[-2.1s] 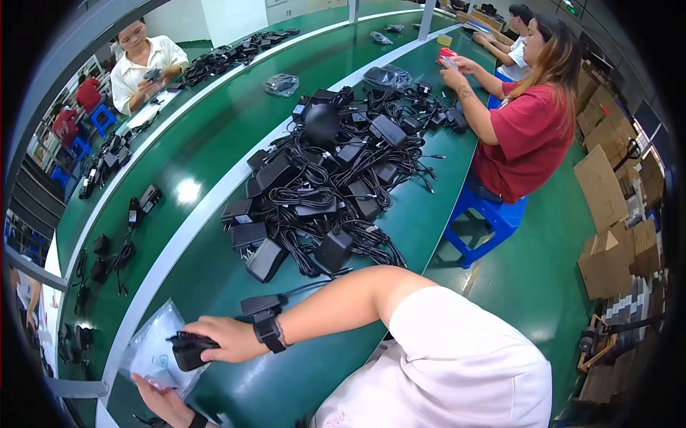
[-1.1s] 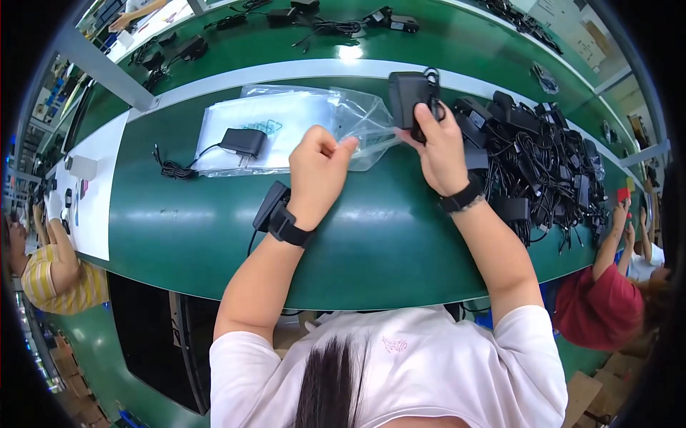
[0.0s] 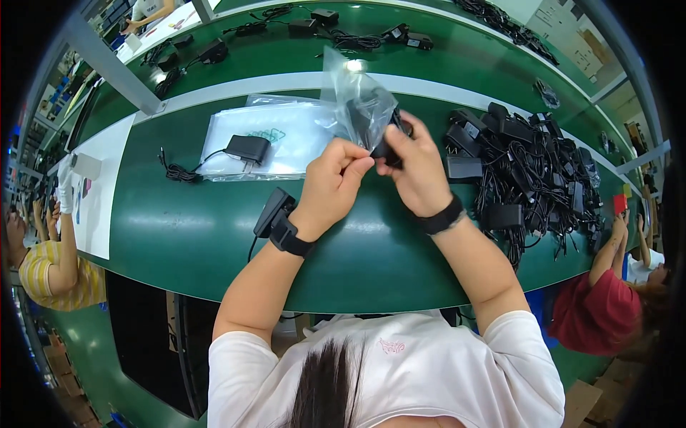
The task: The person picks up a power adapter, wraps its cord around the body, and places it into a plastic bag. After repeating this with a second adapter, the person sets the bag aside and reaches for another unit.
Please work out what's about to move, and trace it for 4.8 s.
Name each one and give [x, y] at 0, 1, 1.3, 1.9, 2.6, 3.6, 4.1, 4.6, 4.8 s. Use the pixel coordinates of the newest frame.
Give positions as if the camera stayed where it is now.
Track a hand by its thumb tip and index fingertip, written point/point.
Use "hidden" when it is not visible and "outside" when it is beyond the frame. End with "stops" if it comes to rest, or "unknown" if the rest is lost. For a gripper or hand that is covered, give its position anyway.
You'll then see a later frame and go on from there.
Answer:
black power adapter with bundled cord: [384, 134] [313, 121] [311, 126] [312, 128] [317, 125] [277, 132] [303, 138] [344, 136] [346, 154]
clear plastic bag: [357, 98] [324, 107] [299, 116] [320, 133] [332, 130] [305, 117] [321, 128] [348, 125] [346, 140]
left hand: [369, 162]/[364, 156] [372, 166]/[366, 162] [387, 174]/[380, 165] [315, 136]/[286, 126] [335, 137]/[332, 121] [277, 123]/[278, 112] [317, 138]/[315, 122] [327, 135]/[286, 105] [332, 134]/[333, 148]
right hand: [391, 128]/[384, 119] [338, 129]/[357, 81] [326, 138]/[330, 108] [328, 141]/[340, 115] [345, 139]/[340, 98] [373, 99]/[363, 108] [359, 116]/[320, 113] [367, 112]/[364, 115] [352, 126]/[348, 130]

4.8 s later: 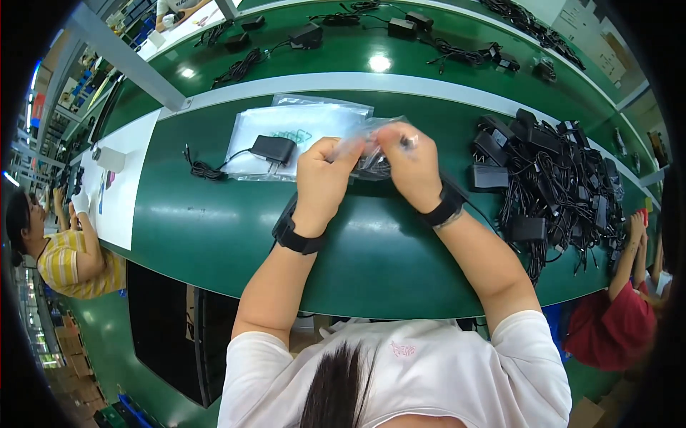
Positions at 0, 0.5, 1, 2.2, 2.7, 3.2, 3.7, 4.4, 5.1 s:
black power adapter with bundled cord: [370, 162] [350, 150] [357, 173] [351, 169] [352, 175] [354, 168] [357, 165] [387, 119] [495, 61]
clear plastic bag: [370, 148] [347, 136] [350, 155] [344, 149] [348, 157] [351, 162] [357, 163] [387, 117] [495, 61]
left hand: [356, 141]/[357, 155] [312, 126]/[325, 146] [322, 128]/[333, 162] [304, 130]/[311, 147] [306, 127]/[319, 147] [314, 135]/[323, 145] [355, 143]/[345, 133] [307, 124]/[314, 118] [331, 147]/[321, 130]
right hand: [376, 135]/[372, 137] [390, 130]/[382, 113] [369, 148]/[367, 150] [349, 178]/[348, 134] [365, 147]/[359, 158] [369, 137]/[364, 146] [392, 142]/[401, 150] [399, 97]/[385, 90] [368, 34]/[374, 21]

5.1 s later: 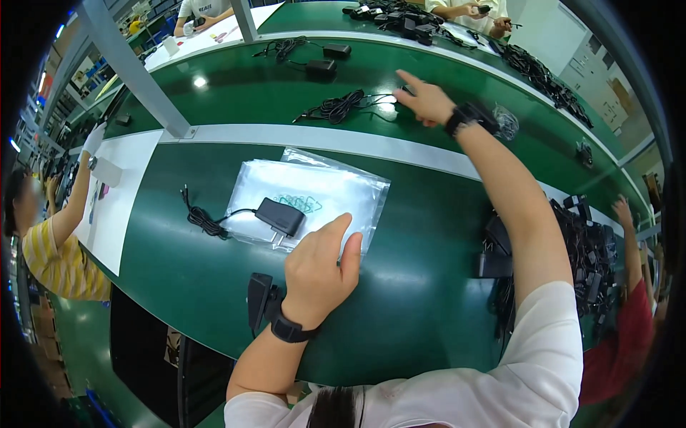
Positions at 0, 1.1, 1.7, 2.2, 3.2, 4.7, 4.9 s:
black power adapter with bundled cord: hidden [549, 226] [462, 258] [305, 216] [402, 258] [381, 285] [385, 275]
left hand: [354, 235]/[346, 217] [371, 235]/[368, 225] [433, 237]/[472, 208] [264, 185]/[319, 145] [413, 271]/[395, 236] [408, 297]/[393, 264] [414, 281]/[394, 250]
right hand: [401, 91]/[408, 74] [560, 207]/[550, 194] [464, 349]/[483, 242] [456, 269]/[462, 248] [418, 273]/[417, 233] [432, 270]/[415, 271] [444, 270]/[424, 260]

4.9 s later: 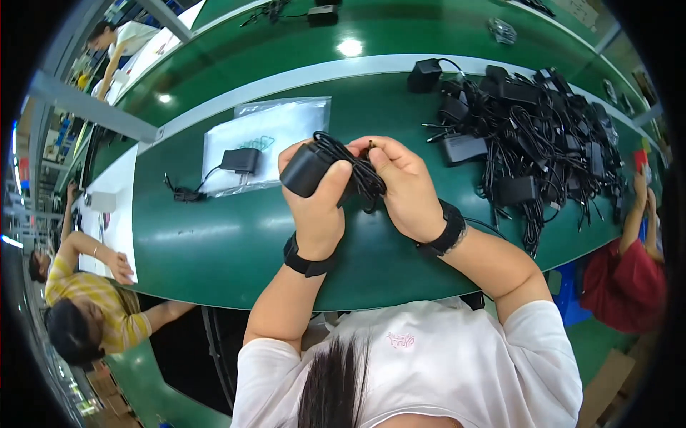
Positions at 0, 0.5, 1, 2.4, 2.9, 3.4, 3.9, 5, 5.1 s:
black power adapter with bundled cord: [313, 169] [340, 157] [374, 132] [336, 137] [362, 121] [343, 138] [359, 129] [374, 120] [376, 120]
clear plastic bag: hidden [256, 151] [259, 147] [276, 138] [296, 137] [339, 189] [334, 189] [359, 87] [363, 89]
spare clear plastic bag: hidden hidden hidden hidden hidden hidden [378, 210] [324, 198] [321, 196]
left hand: [340, 165]/[313, 144] [352, 160]/[340, 129] [285, 140]/[280, 143] [259, 140]/[230, 117] [309, 147]/[277, 127] [372, 177]/[345, 145] [332, 154]/[332, 147] [314, 146]/[308, 147] [307, 144]/[302, 147]
right hand: [373, 149]/[352, 147] [349, 184]/[355, 141] [372, 141]/[383, 120] [341, 160]/[349, 128] [359, 134]/[368, 111] [345, 140]/[344, 133] [366, 147]/[376, 112] [384, 121]/[377, 110] [385, 123]/[377, 109]

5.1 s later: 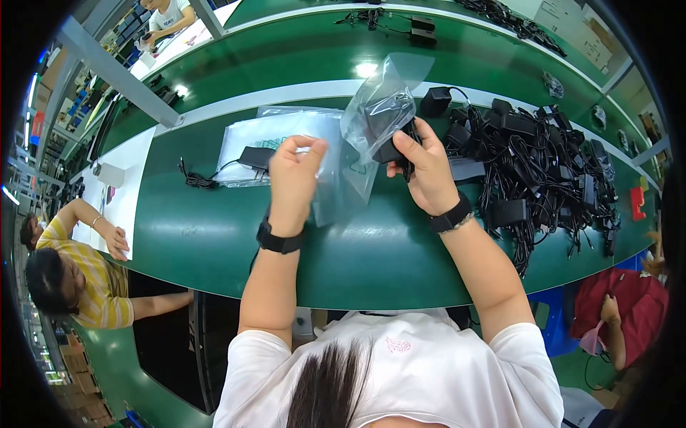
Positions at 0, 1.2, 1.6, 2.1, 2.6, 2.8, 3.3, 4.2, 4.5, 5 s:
black power adapter with bundled cord: [391, 131] [324, 125] [329, 126] [334, 123] [336, 160] [339, 137] [344, 136] [300, 144] [298, 121] [287, 152]
clear plastic bag: [386, 101] [318, 103] [321, 95] [319, 91] [324, 142] [327, 126] [338, 129] [305, 146] [309, 126] [314, 154]
black power adapter with trailing cord: [257, 157] [245, 155] [289, 161] [291, 161] [291, 161] [291, 161] [291, 161] [291, 161] [291, 161] hidden
spare clear plastic bag: [341, 180] [353, 167] stops
left hand: [327, 144]/[321, 146] [244, 171]/[250, 142] [277, 171]/[291, 138] [340, 154]/[314, 131] [342, 167]/[338, 163] [341, 167]/[325, 155] [348, 174]/[343, 174] [362, 175]/[357, 170] [363, 182]/[359, 180] [272, 138]/[291, 136]
right hand: [399, 133]/[393, 122] [325, 122]/[327, 112] [329, 119]/[330, 109] [332, 135]/[346, 102] [344, 178]/[333, 153] [342, 149]/[351, 119] [347, 137]/[344, 129] [313, 145]/[309, 118] [308, 140]/[323, 92] [306, 162]/[302, 133]

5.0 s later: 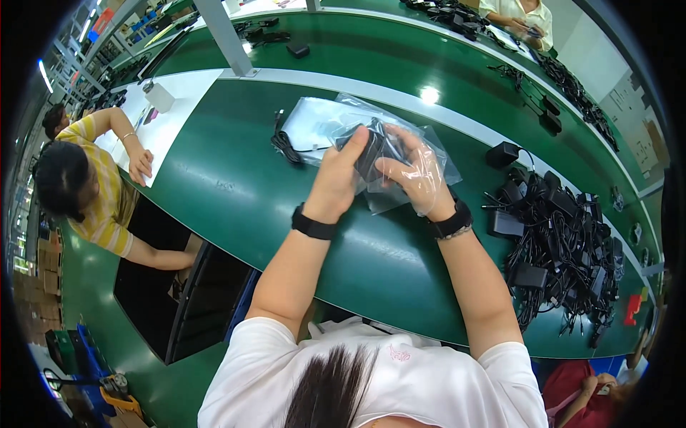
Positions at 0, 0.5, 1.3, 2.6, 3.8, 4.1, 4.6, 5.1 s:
black power adapter with bundled cord: [367, 148] [368, 147] [371, 154] [361, 150] [350, 146] [353, 146] [385, 163] [393, 171]
clear plastic bag: [391, 160] [390, 156] [384, 161] [378, 144] [378, 127] [385, 121] [388, 146] [384, 153]
left hand: [360, 129]/[375, 135] [387, 149]/[391, 140] [392, 172]/[393, 156] [377, 164]/[377, 143] [366, 148]/[370, 133] [375, 158]/[363, 132] [391, 159]/[390, 150] [372, 157]/[372, 166]
right hand: [382, 165]/[384, 136] [396, 153]/[393, 137] [402, 155]/[394, 127] [403, 150]/[405, 145] [430, 123]/[423, 110] [404, 138]/[375, 127] [404, 150]/[397, 143] [408, 142]/[394, 147]

